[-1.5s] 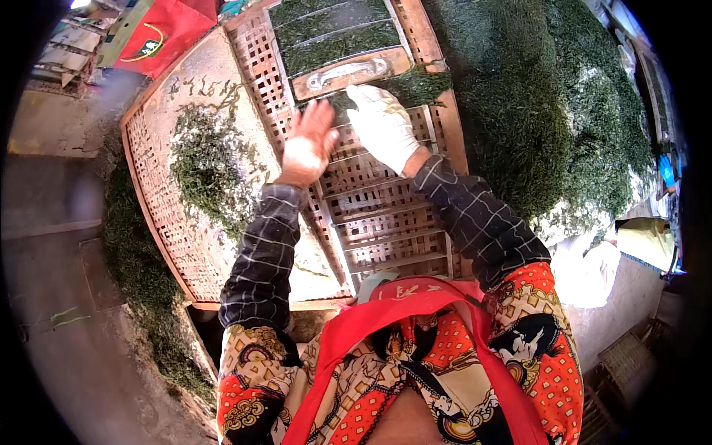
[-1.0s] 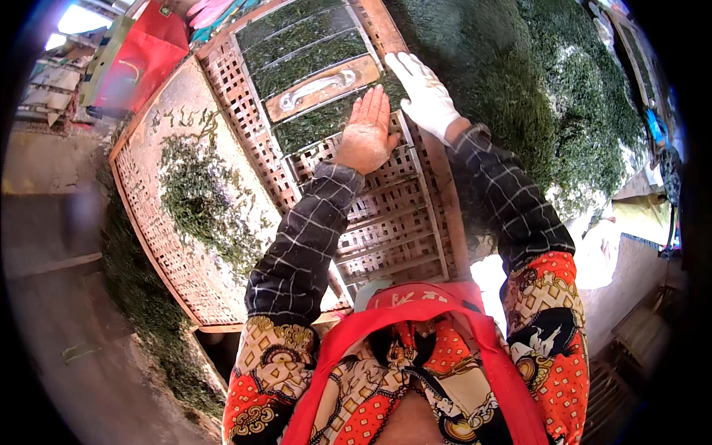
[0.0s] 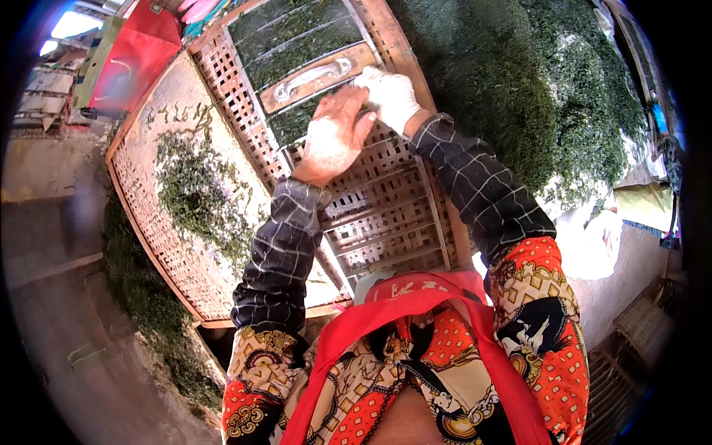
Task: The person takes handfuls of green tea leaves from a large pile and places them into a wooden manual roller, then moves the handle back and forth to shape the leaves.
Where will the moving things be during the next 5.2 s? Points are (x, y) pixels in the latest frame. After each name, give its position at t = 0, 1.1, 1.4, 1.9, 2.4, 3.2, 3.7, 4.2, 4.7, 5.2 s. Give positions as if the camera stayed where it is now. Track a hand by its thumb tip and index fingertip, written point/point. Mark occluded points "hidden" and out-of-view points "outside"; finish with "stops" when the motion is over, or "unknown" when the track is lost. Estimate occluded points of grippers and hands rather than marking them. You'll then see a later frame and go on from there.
wooden press block with metal handle: (317, 77) (311, 78) (345, 103) (321, 108) stops
bunch of green leaf strands: (306, 118) (308, 78) stops
bunch of green leaf strands: hidden hidden hidden hidden (531, 106) (515, 111) (532, 147) (551, 80) (535, 101) (603, 111)
left hand: (370, 117)/(365, 87) (299, 133)/(271, 115) (313, 135)/(295, 113) (445, 172)/(458, 148) (527, 97)/(531, 76) (497, 94)/(499, 62) (472, 152)/(478, 125) (502, 19)/(520, 5) (505, 22)/(507, 13) (583, 105)/(583, 100)
right hand: (359, 89)/(357, 83) (292, 88)/(298, 79) (316, 114)/(306, 110) (474, 147)/(468, 140) (568, 160)/(560, 155) (525, 110)/(519, 112) (535, 133)/(533, 156) (590, 53)/(561, 55) (551, 62)/(536, 68) unknown

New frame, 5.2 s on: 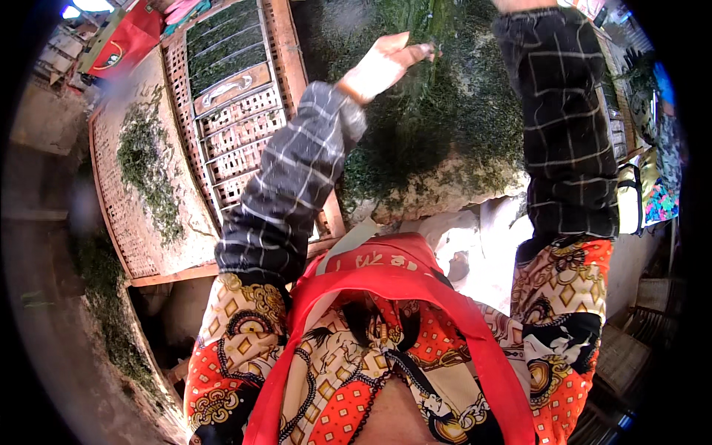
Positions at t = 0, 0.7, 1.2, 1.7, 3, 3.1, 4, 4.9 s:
bunch of green leaf strands: (428, 39) outside outside (433, 72) (310, 50) (288, 60) (220, 124) (234, 113)
left hand: (426, 50)/(435, 50) (355, 171)/(353, 164) (469, 33)/(472, 25) (445, 16)/outside (280, 43)/(309, 55) (270, 45)/(315, 49) (178, 124)/(178, 120) (263, 126)/(264, 105)

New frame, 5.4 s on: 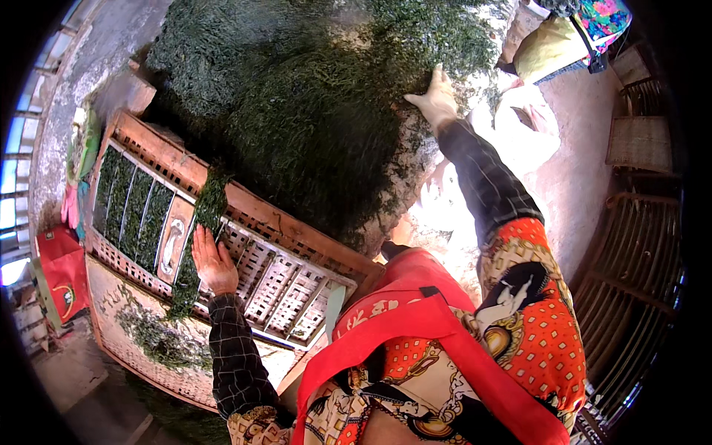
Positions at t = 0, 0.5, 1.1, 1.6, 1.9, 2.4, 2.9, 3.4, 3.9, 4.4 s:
small tuft of green leaves: hidden (429, 68) (463, 41) (194, 179) (194, 247) hidden hidden hidden hidden hidden
left hand: (218, 244)/(207, 228) (218, 247)/(206, 232) (226, 234)/(211, 220) (177, 226)/(183, 211) (189, 258)/(177, 253) (204, 248)/(193, 247) (198, 281)/(188, 271) (204, 297)/(171, 283) (184, 278)/(179, 270) (189, 287)/(173, 285)
right hand: (410, 94)/(443, 66) (418, 77)/(435, 55) (455, 31)/(454, 18) (194, 175)/(180, 164) (195, 242)/(172, 233) (204, 224)/(198, 219) (214, 216)/(197, 210) (211, 290)/(189, 278) (216, 289)/(205, 276) (206, 288)/(205, 282)

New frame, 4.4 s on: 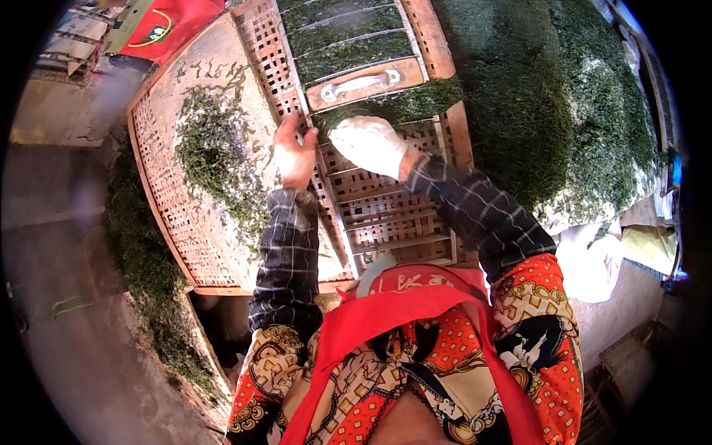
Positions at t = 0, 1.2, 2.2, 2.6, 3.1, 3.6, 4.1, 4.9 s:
wooden press block with metal handle: (365, 85) (365, 85) (365, 85) (365, 85) (365, 85) (357, 86) (364, 91) (369, 114)
bunch of green leaf strands: (384, 109) (347, 122) (368, 117) (357, 116) (356, 120) (368, 117) (368, 117) hidden
left hand: (313, 130)/(296, 114) (425, 145)/(428, 122) (419, 142)/(421, 125) (411, 137)/(411, 104) (408, 137)/(412, 106) (336, 130)/(296, 112) (323, 133)/(293, 116) (492, 178)/(517, 159)
right hand: (342, 146)/(342, 140) (373, 111)/(370, 103) (429, 103)/(424, 78) (433, 84)/(434, 81) (486, 44)/(488, 19) (385, 92)/(382, 58) (337, 101)/(343, 92) (527, 184)/(525, 179)

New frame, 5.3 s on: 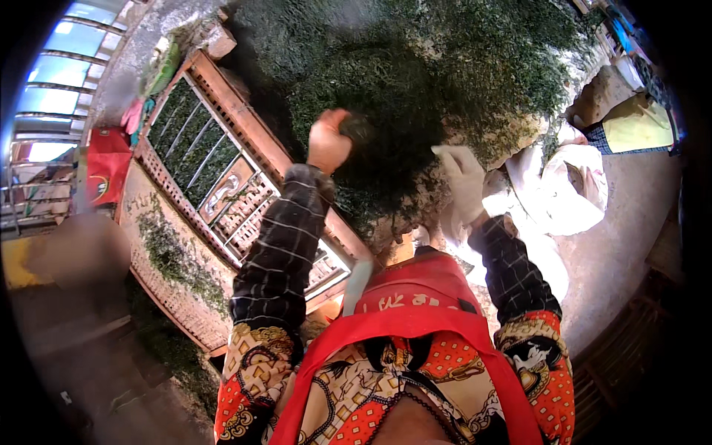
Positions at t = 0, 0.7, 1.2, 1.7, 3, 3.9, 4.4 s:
bunch of green leaf strands: (358, 128) (220, 15) (307, 47) (307, 91) outside (223, 213) (202, 220)
right hand: (442, 157)/(437, 154) (422, 75)/(411, 73) (340, 53)/(315, 51) (310, 40)/(292, 61) unknown

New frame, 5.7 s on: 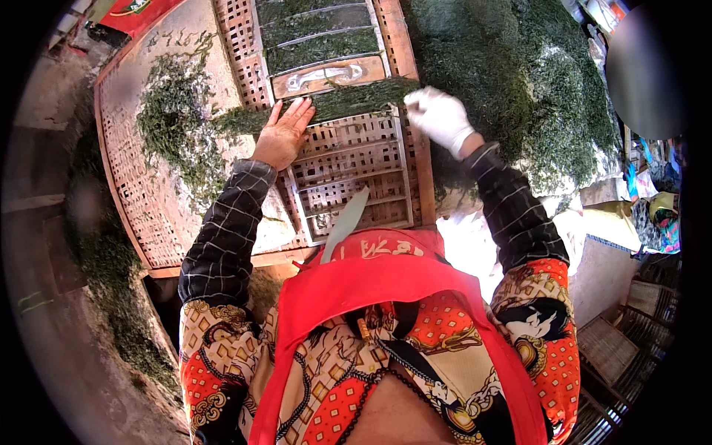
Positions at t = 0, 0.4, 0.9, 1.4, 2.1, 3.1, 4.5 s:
bunch of green leaf strands: (328, 106) (345, 98) (339, 99) (321, 103) (325, 99) (311, 107) (357, 95)
small tuft of green leaves: hidden hidden hidden hidden (567, 139) (367, 60) hidden
left hand: (307, 135)/(314, 107) (303, 130)/(316, 103) (339, 127)/(341, 100) (320, 130)/(324, 104) (320, 130)/(325, 103) (362, 75)/(351, 57) (280, 129)/(281, 98)
right hand: (413, 108)/(413, 97) (425, 81)/(428, 81) (533, 166)/(542, 161) (548, 148)/(572, 146) (562, 135)/(569, 136) (381, 56)/(379, 43) (314, 133)/(308, 104)

